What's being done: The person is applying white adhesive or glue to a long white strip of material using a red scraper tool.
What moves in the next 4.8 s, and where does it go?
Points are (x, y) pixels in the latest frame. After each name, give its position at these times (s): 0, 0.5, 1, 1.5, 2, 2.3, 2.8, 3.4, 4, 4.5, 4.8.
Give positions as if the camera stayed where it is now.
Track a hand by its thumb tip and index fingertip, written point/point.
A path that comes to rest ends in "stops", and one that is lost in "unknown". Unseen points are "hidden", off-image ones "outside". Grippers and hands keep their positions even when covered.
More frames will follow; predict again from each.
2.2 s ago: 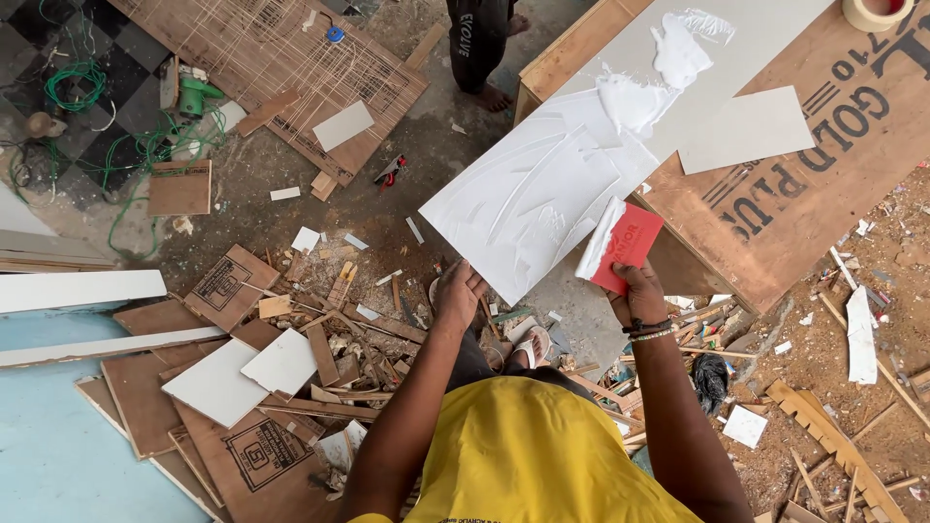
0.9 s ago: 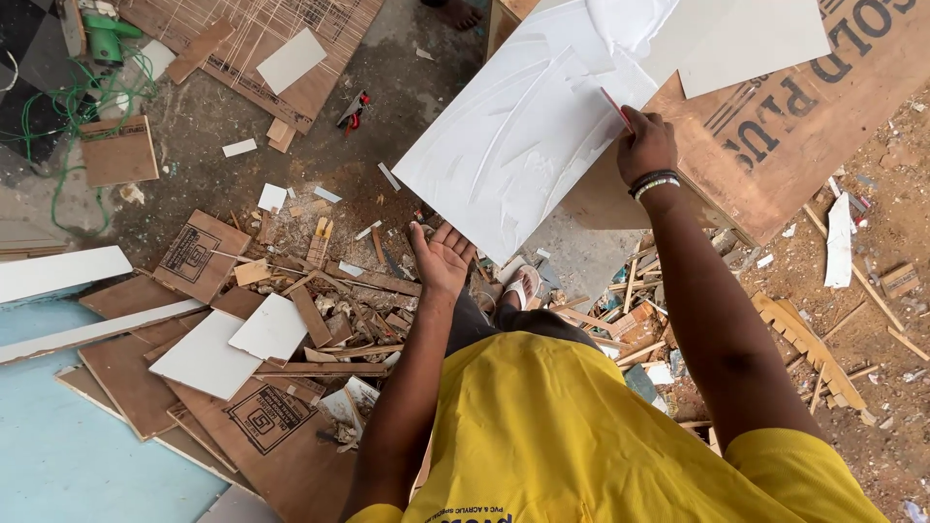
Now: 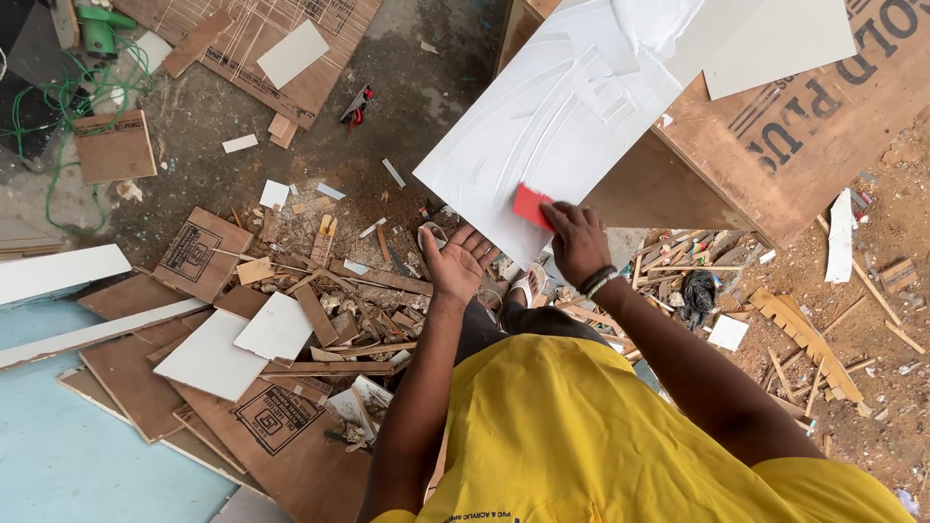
red scraper: (532, 206) (556, 76) (564, 225) (618, 195) (667, 63) outside outside outside outside outside outside
long white laminate strip: (574, 105) (560, 98) (589, 86) (627, 34) (699, 79) stops
left hand: (419, 229)/(478, 218) (416, 233)/(476, 216) (420, 227)/(472, 219) (428, 208)/(465, 213) (388, 111)/(404, 134) (238, 83)/(266, 112) outside outside outside outside outside
right hand: (561, 233)/(546, 202) (574, 111)/(565, 78) (578, 253)/(564, 235) (629, 213)/(622, 183) (668, 80)/(672, 64) outside outside outside outside outside outside

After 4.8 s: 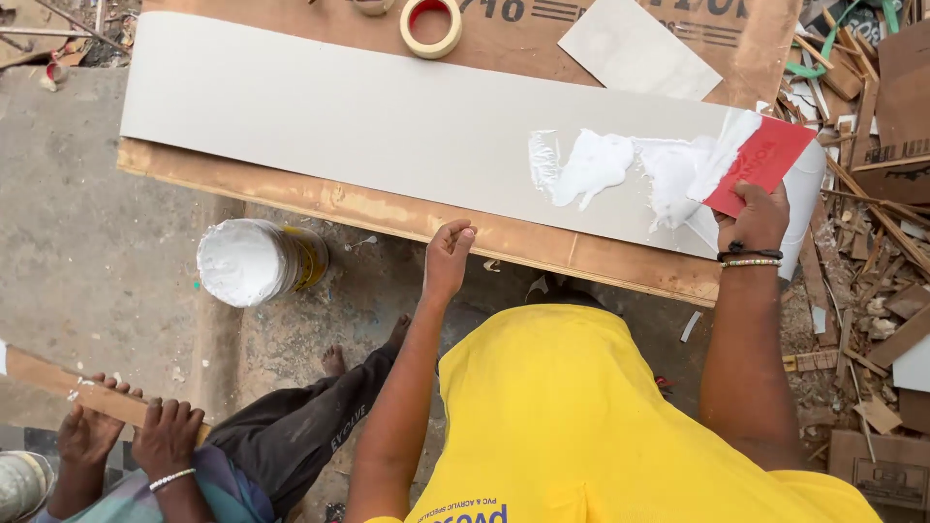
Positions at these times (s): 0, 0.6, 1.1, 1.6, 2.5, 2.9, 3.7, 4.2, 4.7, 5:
red scraper: (754, 164) (751, 145) (741, 153) (612, 126) (657, 72) (702, 62) (588, 57) (632, 39) (539, 102) (564, 107)
long white laminate strip: (472, 142) (472, 142) (495, 106) (485, 117) (497, 94) (498, 87) (477, 98) (475, 102) (461, 97) (468, 114)
left hand: (469, 232)/(468, 222) (504, 94)/(511, 64) (534, 69)/(533, 60) (540, 66)/(535, 57) (548, 41)/(544, 52) (550, 41)/(546, 52) (537, 51)/(533, 65) (525, 65)/(511, 68) (527, 56)/(524, 66) (515, 73)/(497, 72)
right hand: (741, 186)/(754, 160) (727, 165)/(745, 154) (712, 173)/(733, 163) (598, 163)/(625, 132) (639, 104)/(664, 79) (680, 89)/(705, 71) (580, 99)/(604, 65) (601, 74)/(631, 58) (533, 139)/(552, 102) (563, 143)/(574, 116)

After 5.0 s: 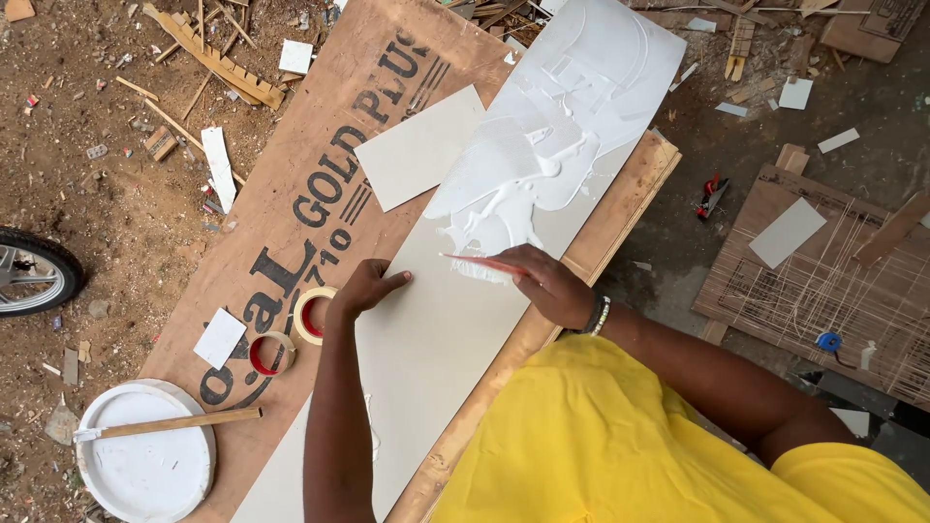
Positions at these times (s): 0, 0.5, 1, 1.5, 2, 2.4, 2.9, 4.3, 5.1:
red scraper: (484, 263) (586, 96) (585, 134) (630, 117) (591, 161) (624, 154) (628, 90) (611, 144) (503, 267)
long white laminate strip: (429, 331) (432, 326) (441, 320) (444, 316) (448, 319) (451, 325) (447, 325) (446, 320) (428, 337)
right hand: (518, 277)/(496, 257) (610, 106)/(599, 90) (613, 165)/(595, 135) (659, 140)/(641, 119) (625, 173)/(606, 153) (649, 182)/(636, 151) (653, 113)/(639, 92) (629, 177)/(620, 147) (530, 302)/(511, 271)

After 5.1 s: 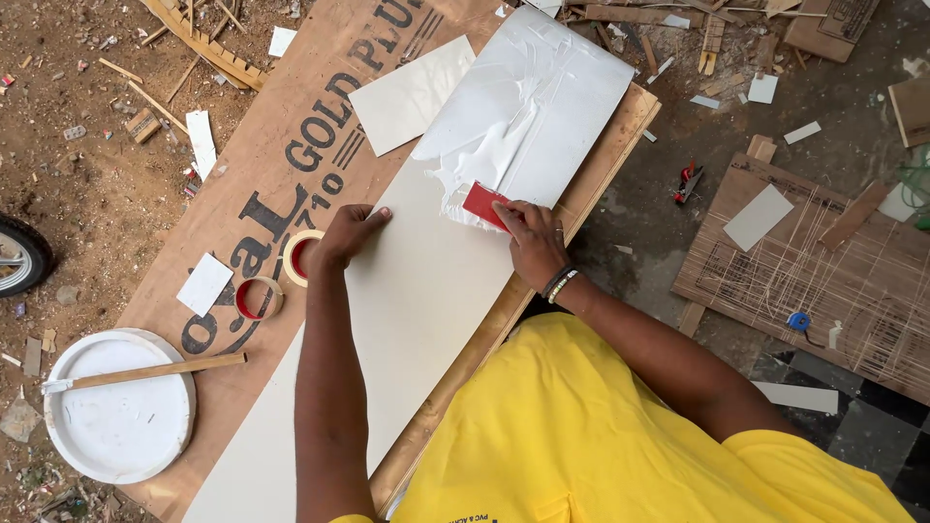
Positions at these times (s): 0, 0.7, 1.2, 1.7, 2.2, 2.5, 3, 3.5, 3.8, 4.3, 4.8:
red scraper: (488, 205) (545, 110) (396, 191) (436, 334) (495, 160) (405, 233) (389, 361) (385, 330) (343, 344) (381, 325) (339, 321)
long white laminate strip: (414, 283) (418, 281) (417, 279) (406, 283) (405, 293) (404, 295) (401, 292) (331, 403) (331, 403) (346, 386) (366, 334)
left hand: (392, 213)/(389, 231) (373, 242)/(365, 246) (363, 256)/(366, 258) (349, 257)/(353, 262) (319, 305)/(323, 306) (315, 309)/(321, 309) (297, 310)/(299, 309) (221, 506)/(219, 493) outside outside outside
right hand: (515, 241)/(496, 207) (555, 139)/(546, 109) (424, 221)/(411, 183) (478, 334)/(441, 317) (515, 190)/(506, 159) (436, 259)/(417, 232) (433, 365)/(394, 356) (410, 346)/(381, 332) (379, 357)/(349, 342) (402, 349)/(379, 329) (372, 341)/(348, 323)

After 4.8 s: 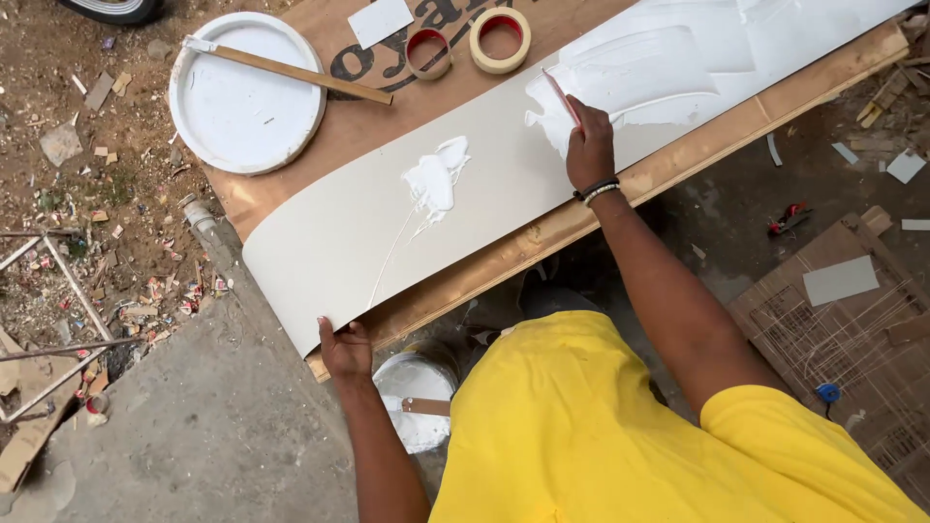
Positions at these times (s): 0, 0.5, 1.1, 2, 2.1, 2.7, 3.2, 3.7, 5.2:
red scraper: (562, 97) (552, 172) (606, 107) (616, 174) (652, 137) (617, 144) (659, 91) (591, 172) (465, 289)
long white laminate strip: (559, 138) (561, 122) (565, 115) (561, 127) (562, 128) (565, 127) (559, 142) (548, 150) (457, 185)
left hand: (317, 323)/(324, 310) (325, 314)/(330, 300) (320, 307)/(315, 287) (312, 298)/(308, 281) (309, 299)/(308, 287) (326, 295)/(336, 285) (330, 301)/(335, 290) (347, 321)/(351, 308) (309, 335)/(327, 319)
right hand: (575, 136)/(570, 102) (581, 191)/(567, 166) (626, 142)/(618, 114) (646, 196)/(637, 168) (674, 169)/(666, 142) (636, 175)/(629, 149) (663, 125)/(666, 99) (612, 194)/(607, 166) (476, 315)/(468, 288)

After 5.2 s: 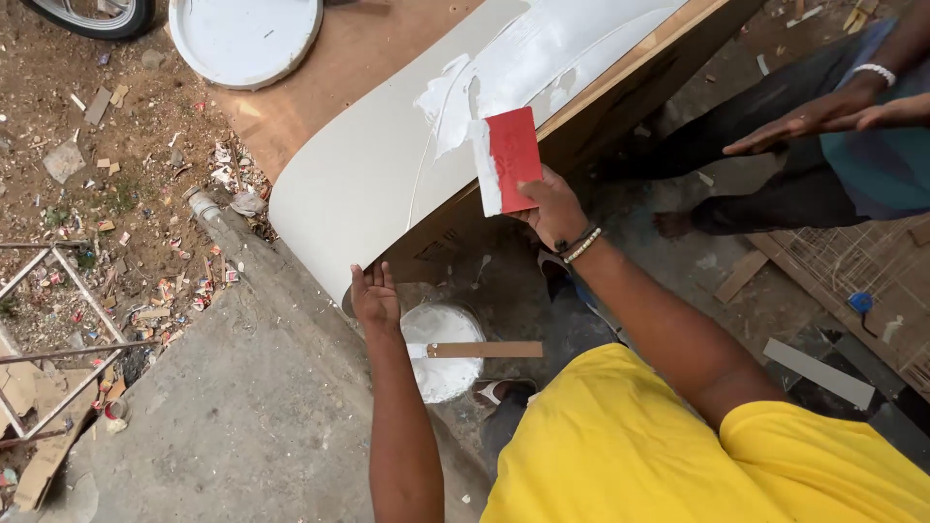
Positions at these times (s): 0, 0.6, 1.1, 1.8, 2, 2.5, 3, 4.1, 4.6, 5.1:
red scraper: (507, 161) (567, 116) (541, 69) outside outside (488, 88) (520, 21) outside outside outside
long white laminate strip: (472, 102) (484, 80) (511, 89) (461, 62) (461, 56) (454, 68) (458, 67) hidden hidden (483, 30)
left hand: (351, 263)/(364, 252) (317, 278)/(344, 269) (319, 298)/(330, 280) (270, 248)/(262, 244) (267, 231)/(255, 227) (271, 230)/(268, 224) (284, 247)/(264, 242) unknown
right hand: (522, 182)/(509, 163) (575, 142)/(569, 117) (550, 95)/(541, 79) (633, 5)/outside outside (506, 114)/(497, 93) (527, 50)/(531, 32) outside outside outside

